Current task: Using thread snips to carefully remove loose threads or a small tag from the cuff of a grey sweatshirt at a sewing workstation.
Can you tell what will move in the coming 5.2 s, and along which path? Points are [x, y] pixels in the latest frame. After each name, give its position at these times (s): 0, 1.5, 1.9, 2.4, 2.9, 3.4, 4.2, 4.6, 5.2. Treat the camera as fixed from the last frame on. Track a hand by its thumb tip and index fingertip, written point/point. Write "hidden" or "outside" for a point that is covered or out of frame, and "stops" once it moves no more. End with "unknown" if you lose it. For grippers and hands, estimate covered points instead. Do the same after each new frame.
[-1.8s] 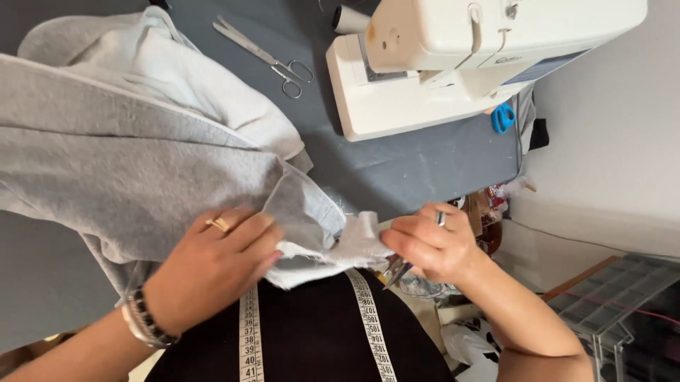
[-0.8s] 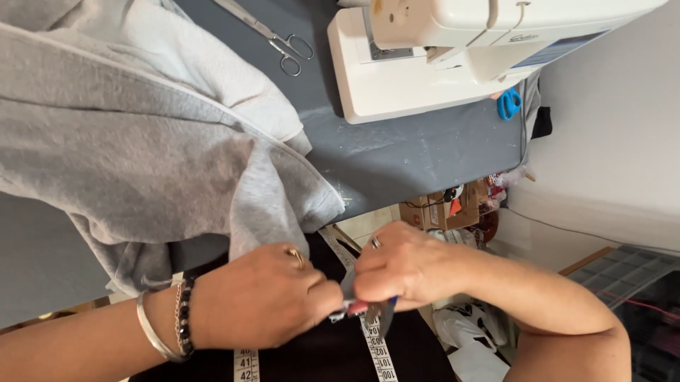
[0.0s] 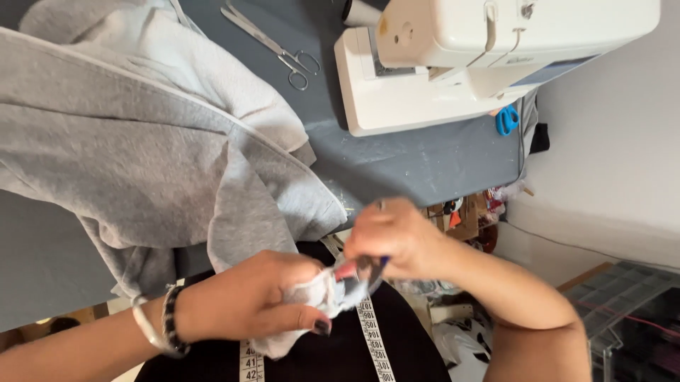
grey hooded sweatshirt: [143, 136] [129, 158] [140, 146] [116, 154] [78, 165] [59, 166] [74, 163] [87, 158] [90, 158]
blue-handled thread snips: [373, 268] [382, 243] [374, 204] [361, 242] [281, 321] [245, 335] [254, 329] [256, 329] [262, 329]
left hand: [328, 327]/[312, 311] [321, 256]/[329, 237] [310, 259]/[320, 269] [275, 256]/[292, 260] [225, 296]/[239, 301] [196, 316]/[210, 319] [215, 325]/[227, 324] [227, 326]/[237, 322] [228, 326]/[236, 317]
right hand: [340, 268]/[361, 262] [350, 277]/[349, 249] [345, 221]/[346, 215] [368, 243]/[336, 245] [283, 334]/[272, 330] [246, 345]/[247, 360] [255, 335]/[265, 357] [254, 336]/[261, 356] [266, 336]/[272, 352]

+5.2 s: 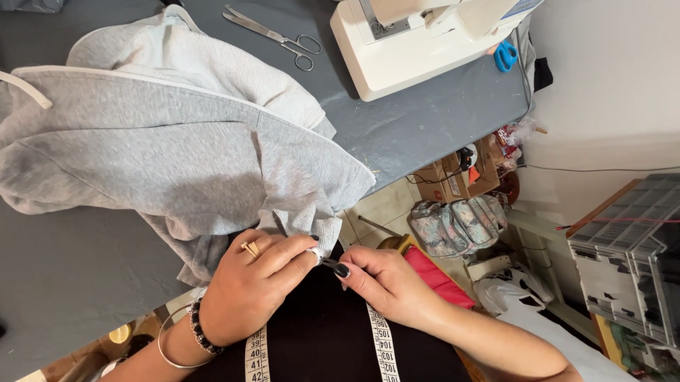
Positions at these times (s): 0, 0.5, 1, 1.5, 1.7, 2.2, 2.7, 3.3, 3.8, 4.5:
blue-handled thread snips: [335, 266] [334, 260] [375, 256] [359, 250] [367, 247] [368, 258] [380, 292] [419, 324] [413, 225] [370, 213]
left hand: [308, 264]/[311, 260] [311, 262]/[317, 257] [316, 264]/[325, 258] [314, 256]/[322, 249] [345, 286]/[311, 275] [331, 272]/[317, 284] [348, 290]/[330, 294] [325, 353]/[311, 351] [343, 267]/[351, 262] [330, 249]/[308, 254]
right hand: [341, 269]/[347, 286] [336, 262]/[352, 285] [369, 280]/[356, 259] [342, 262]/[347, 246] [349, 275]/[352, 262] [354, 285]/[363, 272] [355, 310]/[375, 298] [392, 337]/[413, 325] [383, 249]/[394, 243] [331, 223]/[356, 222]

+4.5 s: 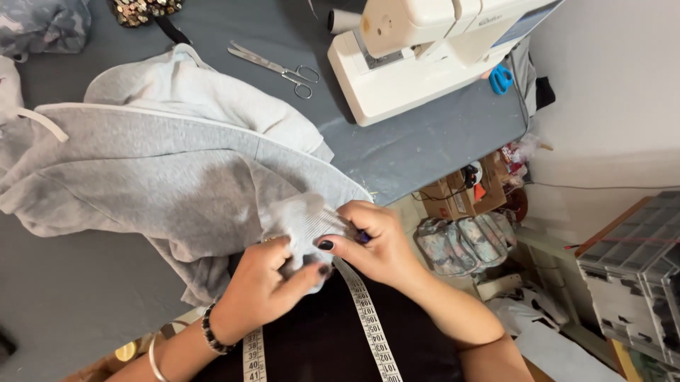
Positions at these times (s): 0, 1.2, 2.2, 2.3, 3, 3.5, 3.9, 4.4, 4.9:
grey hooded sweatshirt: [175, 170] [178, 166] [161, 169] [160, 170] [163, 169] [162, 169] [163, 170] stops
blue-handled thread snips: [359, 235] [336, 226] [339, 281] [338, 282] [334, 285] [346, 290] [338, 296] stops
left hand: [321, 268]/[300, 273] [293, 269]/[304, 279] [295, 275]/[272, 293] [294, 281]/[284, 293] [302, 290]/[293, 295] [306, 289]/[277, 308] [309, 294]/[285, 309] [309, 300]/[297, 307] [311, 300]/[296, 310]
right hand: [320, 243]/[346, 242] [313, 232]/[325, 241] [342, 279]/[333, 297] [341, 279]/[333, 298] [337, 286]/[343, 306] [349, 293]/[349, 307] [343, 295]/[345, 310] [334, 296]/[343, 312] [339, 300]/[348, 311]

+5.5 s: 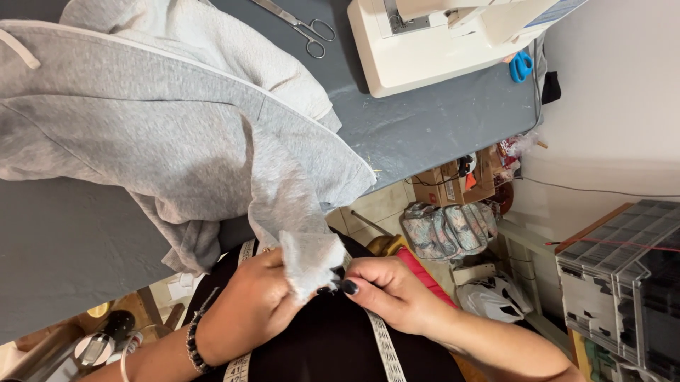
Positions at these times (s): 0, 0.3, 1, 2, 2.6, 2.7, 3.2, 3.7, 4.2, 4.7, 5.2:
blue-handled thread snips: [343, 283] [390, 261] [362, 265] [385, 242] [354, 277] [355, 278] [351, 280] [375, 293] [356, 291] stops
left hand: [318, 290]/[303, 295] [318, 283]/[304, 287] [324, 278]/[330, 266] [317, 268]/[300, 279] [325, 280]/[295, 291] [325, 281]/[296, 292] [327, 286]/[315, 286] [304, 288]/[287, 292] [326, 296]/[305, 301] [328, 299]/[320, 289] [326, 296]/[317, 290]
right hand: [345, 286]/[357, 303] [358, 292]/[358, 263] [332, 266]/[337, 258] [366, 257]/[360, 247] [366, 279]/[355, 287] [368, 280]/[355, 288] [354, 283]/[357, 294] [376, 291]/[382, 307] [364, 293]/[360, 305] [359, 292]/[356, 304] [364, 292]/[363, 299]

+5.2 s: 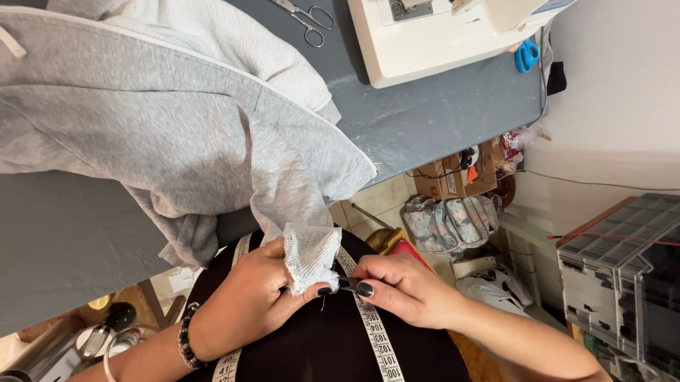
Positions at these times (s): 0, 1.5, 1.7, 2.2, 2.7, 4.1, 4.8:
blue-handled thread snips: [352, 284] [345, 283] [346, 282] [362, 231] [379, 227] [364, 269] [357, 273]
left hand: [323, 291]/[315, 285] [327, 289]/[318, 285] [325, 287]/[307, 291] [319, 276]/[313, 272] [313, 285]/[296, 291] [324, 268]/[298, 269] [326, 277]/[310, 275]
right hand: [362, 288]/[361, 295] [348, 284]/[354, 296] [351, 284]/[361, 298] [333, 251]/[332, 238] [357, 234]/[354, 230] [376, 273]/[360, 278] [370, 278]/[361, 286]

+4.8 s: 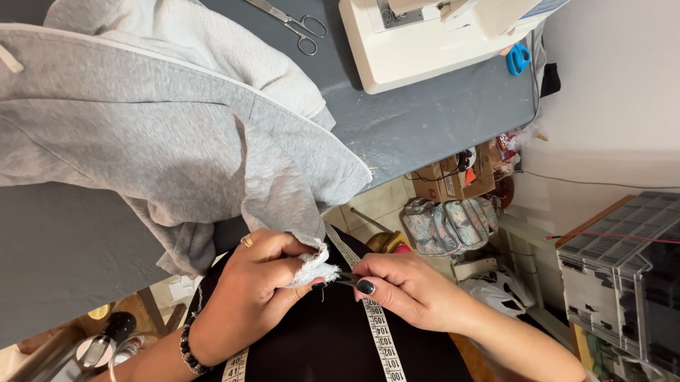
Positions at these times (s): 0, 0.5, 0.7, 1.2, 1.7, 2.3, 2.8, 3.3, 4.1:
grey hooded sweatshirt: [154, 122] [159, 123] [157, 124] [158, 122] [157, 123] [160, 122] [164, 119] [170, 120] [173, 123]
left hand: [322, 283]/[305, 281] [322, 283]/[324, 279] [325, 289]/[325, 275] [326, 289]/[327, 274] [325, 288]/[325, 275] [322, 286]/[321, 275] [320, 287]/[319, 278] [322, 293]/[314, 288] [324, 298]/[318, 295]
right hand: [363, 284]/[356, 291] [359, 285]/[364, 299] [356, 287]/[375, 300] [356, 287]/[361, 303] [354, 285]/[361, 299] [352, 290]/[354, 298] [351, 286]/[353, 302] [356, 285]/[363, 305] [352, 297]/[353, 310]

